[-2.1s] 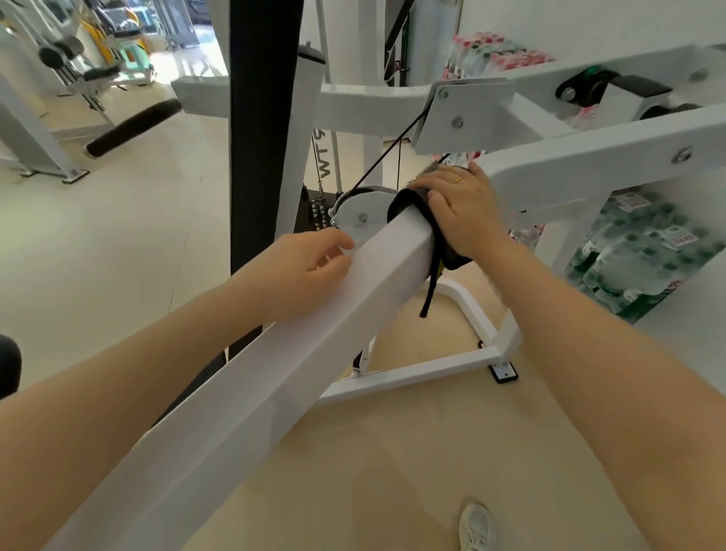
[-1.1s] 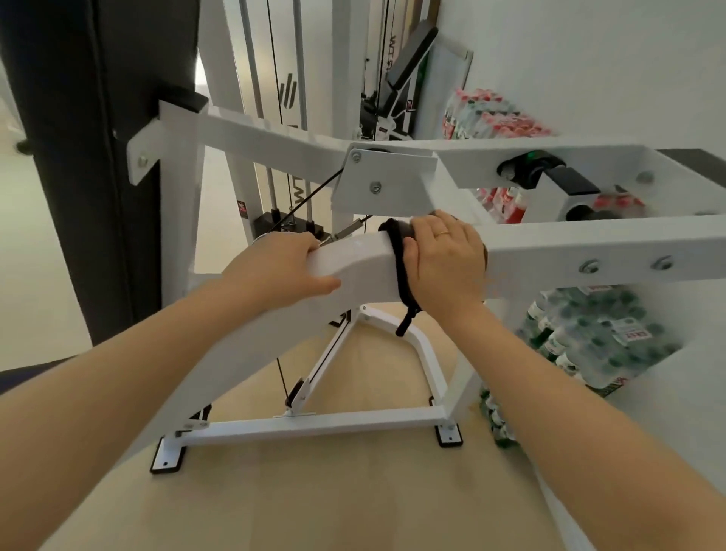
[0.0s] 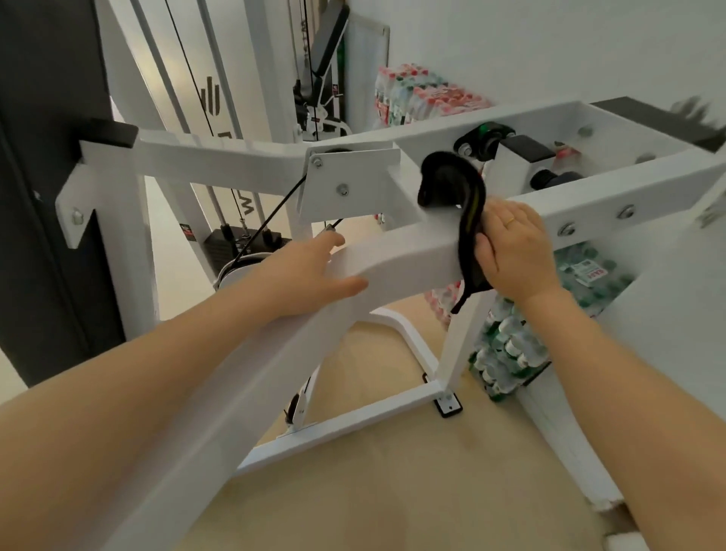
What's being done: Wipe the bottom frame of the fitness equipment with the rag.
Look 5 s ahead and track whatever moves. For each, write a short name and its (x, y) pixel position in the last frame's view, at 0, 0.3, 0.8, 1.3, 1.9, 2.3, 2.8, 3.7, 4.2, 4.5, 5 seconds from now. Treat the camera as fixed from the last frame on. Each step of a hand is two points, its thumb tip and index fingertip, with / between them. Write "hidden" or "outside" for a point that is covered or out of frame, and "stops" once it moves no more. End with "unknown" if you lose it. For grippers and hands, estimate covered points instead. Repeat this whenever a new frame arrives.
dark gray and yellow rag: (467, 216) (441, 220) (533, 226) (554, 214) (548, 217) (588, 183) (566, 211) (694, 181) (688, 159) (653, 136) (638, 147)
left hand: (365, 276)/(348, 238) (365, 275)/(352, 241) (419, 254)/(407, 221) (515, 229)/(496, 191) (517, 230)/(494, 196) (514, 237)/(494, 201) (552, 224)/(528, 190) (654, 191)/(618, 170) (685, 173)/(622, 171) (580, 158)/(569, 142) (572, 158)/(544, 163)
right hand: (480, 224)/(480, 206) (422, 232)/(423, 211) (540, 195)/(531, 180) (561, 210)/(548, 192) (523, 219)/(514, 199) (604, 187)/(595, 175) (560, 203)/(542, 186) (686, 153)/(653, 155) (668, 138)/(630, 154) (609, 124)/(583, 133) (604, 149)/(604, 160)

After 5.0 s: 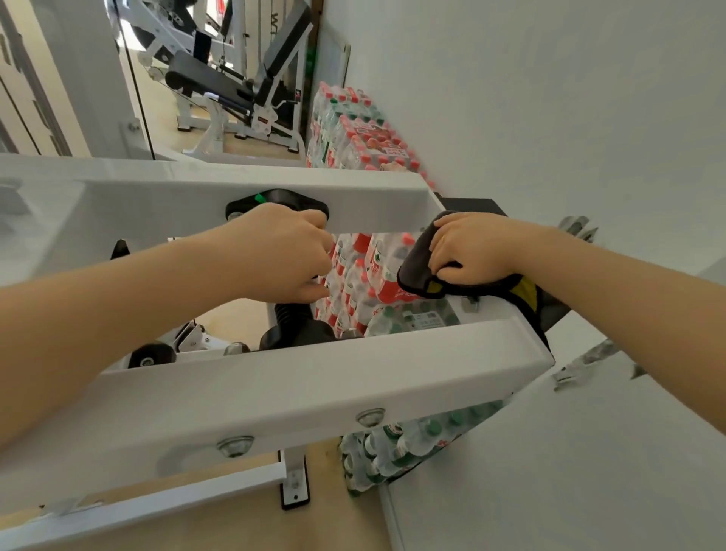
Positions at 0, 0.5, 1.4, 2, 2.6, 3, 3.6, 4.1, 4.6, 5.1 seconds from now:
dark gray and yellow rag: (476, 278) (474, 255) (503, 285) (451, 368) (386, 377) (435, 375) (278, 370) (27, 431) outside outside
left hand: (344, 286)/(329, 275) (333, 279)/(333, 274) (364, 282)/(362, 276) (366, 321)/(360, 311) (282, 432)/(259, 350) (155, 466)/(176, 362) (0, 507)/(88, 353) outside outside outside
right hand: (432, 269)/(440, 280) (436, 228)/(415, 214) (495, 241)/(481, 262) (380, 345)/(397, 340) (311, 352)/(334, 342) (373, 343)/(382, 339) (253, 371)/(287, 319) outside outside outside

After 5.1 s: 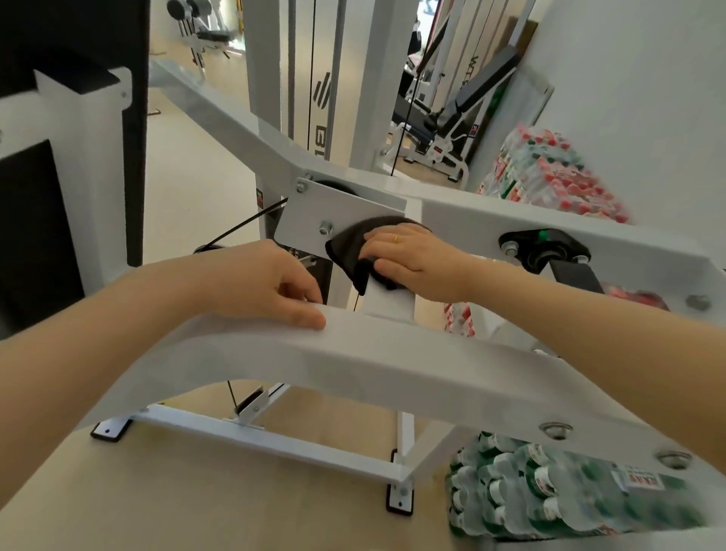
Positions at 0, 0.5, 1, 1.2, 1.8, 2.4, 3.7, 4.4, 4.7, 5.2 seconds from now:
dark gray and yellow rag: (372, 250) (372, 265) (388, 267) (391, 251) (375, 264) (368, 258) (323, 197) (385, 183) (329, 173) (355, 176)
left hand: (330, 320)/(326, 321) (336, 303)/(336, 294) (380, 262)/(362, 275) (385, 260)/(383, 270) (329, 332)/(332, 311) (317, 341)/(314, 316) (264, 302)/(269, 311) (303, 207)/(315, 206) (305, 189)/(308, 188) (307, 183)/(303, 190)
right hand: (368, 256)/(354, 259) (359, 261)/(345, 283) (387, 260)/(386, 277) (393, 248)/(389, 265) (342, 269)/(357, 281) (354, 253)/(360, 253) (327, 212)/(295, 224) (382, 145)/(374, 139) (310, 152)/(306, 173) (360, 177)/(340, 179)

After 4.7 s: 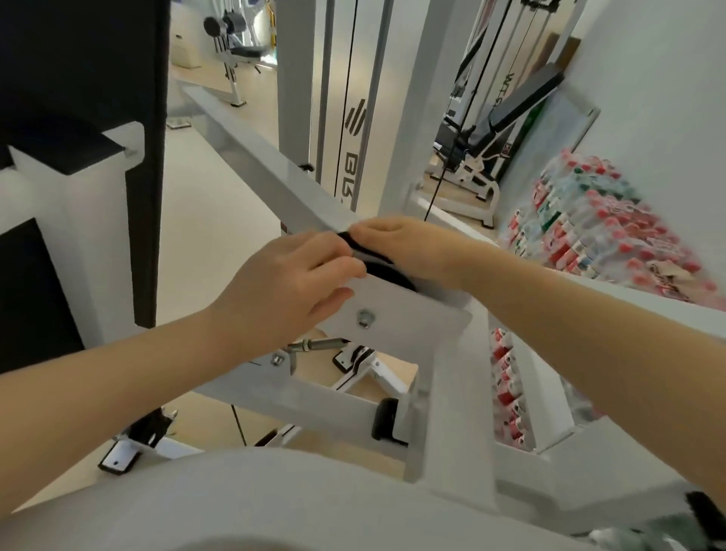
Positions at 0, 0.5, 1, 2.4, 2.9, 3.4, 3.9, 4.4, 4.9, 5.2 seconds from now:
dark gray and yellow rag: (372, 248) (407, 258) (454, 366) (430, 426) (477, 457) (502, 462) outside outside outside outside
left hand: (345, 280)/(348, 274) (349, 275)/(342, 276) (370, 434)/(371, 436) (355, 453)/(335, 463) outside/(259, 456) outside/(188, 490) outside/(166, 510) outside outside outside
right hand: (352, 225)/(344, 244) (413, 259)/(388, 260) (466, 424)/(413, 393) (406, 461)/(380, 437) (381, 439)/(393, 439) (376, 421)/(370, 404) outside outside outside outside

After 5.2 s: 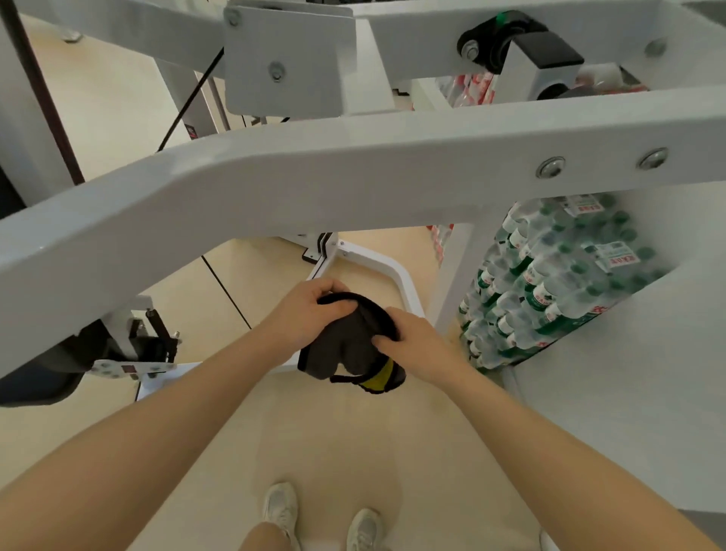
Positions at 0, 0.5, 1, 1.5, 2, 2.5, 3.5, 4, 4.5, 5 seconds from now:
dark gray and yellow rag: (352, 341) (350, 315) (280, 273) (151, 229) (217, 226) (265, 223) (325, 222) (388, 218) (450, 218) (440, 222)
left hand: (355, 297)/(356, 300) (342, 295)/(344, 296) (199, 263)/(195, 238) (108, 246)/(86, 211) (160, 245)/(138, 210) (141, 242)/(132, 217) (281, 245)/(287, 216) (300, 242)/(313, 215) (319, 242)/(325, 213) (319, 246)/(324, 217)
right hand: (372, 336)/(370, 333) (367, 295)/(357, 299) (284, 264)/(283, 265) (120, 262)/(114, 224) (208, 235)/(204, 214) (252, 228)/(256, 202) (310, 234)/(310, 208) (365, 231)/(379, 206) (431, 224)/(454, 203) (435, 210)/(432, 205)

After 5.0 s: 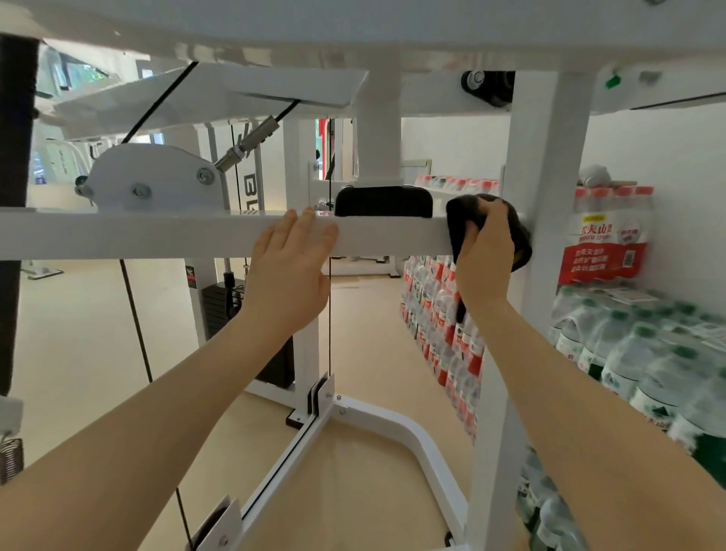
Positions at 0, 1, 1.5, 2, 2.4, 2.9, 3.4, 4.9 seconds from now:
dark gray and yellow rag: (485, 231) (378, 164) (385, 169) (450, 228) (494, 224) (523, 202) (540, 146) (536, 252)
left hand: (314, 272)/(324, 226) (303, 273)/(313, 239) (294, 281)/(311, 235) (315, 286)/(322, 221) (393, 278)/(422, 220) (415, 273)/(438, 222) (482, 222)/(482, 197) (486, 326)/(505, 278)
right hand: (475, 211)/(470, 209) (351, 188)/(344, 153) (361, 184)/(382, 137) (417, 248)/(438, 204) (460, 228)/(476, 209) (524, 213)/(491, 190) (502, 185)/(518, 167) (514, 267)/(543, 228)

